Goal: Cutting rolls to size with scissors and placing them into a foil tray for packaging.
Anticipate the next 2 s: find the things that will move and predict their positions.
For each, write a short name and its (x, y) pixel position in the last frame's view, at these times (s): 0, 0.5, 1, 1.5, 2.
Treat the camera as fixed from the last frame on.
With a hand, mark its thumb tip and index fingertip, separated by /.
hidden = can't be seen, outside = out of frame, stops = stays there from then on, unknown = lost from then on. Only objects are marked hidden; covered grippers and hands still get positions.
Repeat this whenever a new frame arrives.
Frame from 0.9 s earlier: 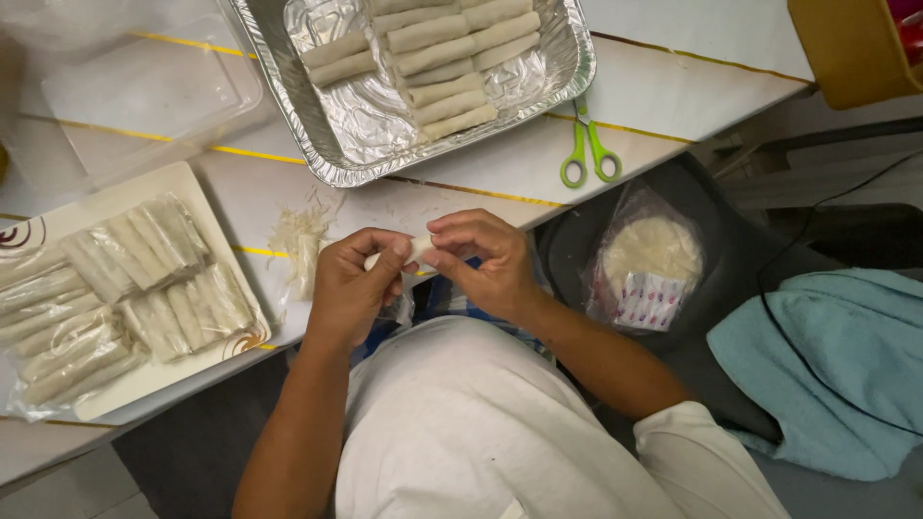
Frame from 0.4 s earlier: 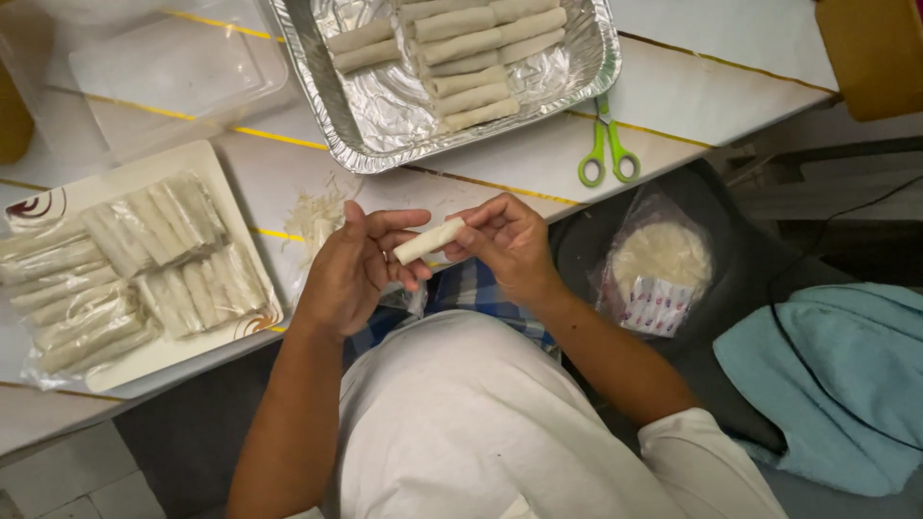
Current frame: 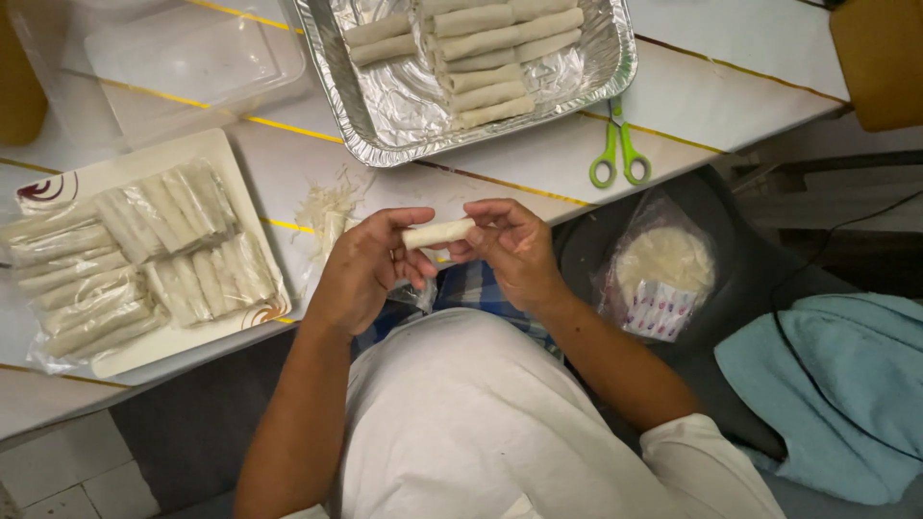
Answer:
pale spring roll: (437, 234) (444, 235) (416, 204) (414, 64) (403, 67)
left hand: (384, 228)/(427, 215) (451, 246)/(447, 216) (431, 196)/(423, 188) (394, 85)/(384, 59) (381, 59)/(373, 11)
right hand: (469, 231)/(469, 211) (471, 238)/(456, 230) (464, 244)/(444, 243) (493, 223)/(494, 202) (496, 216)/(498, 193)

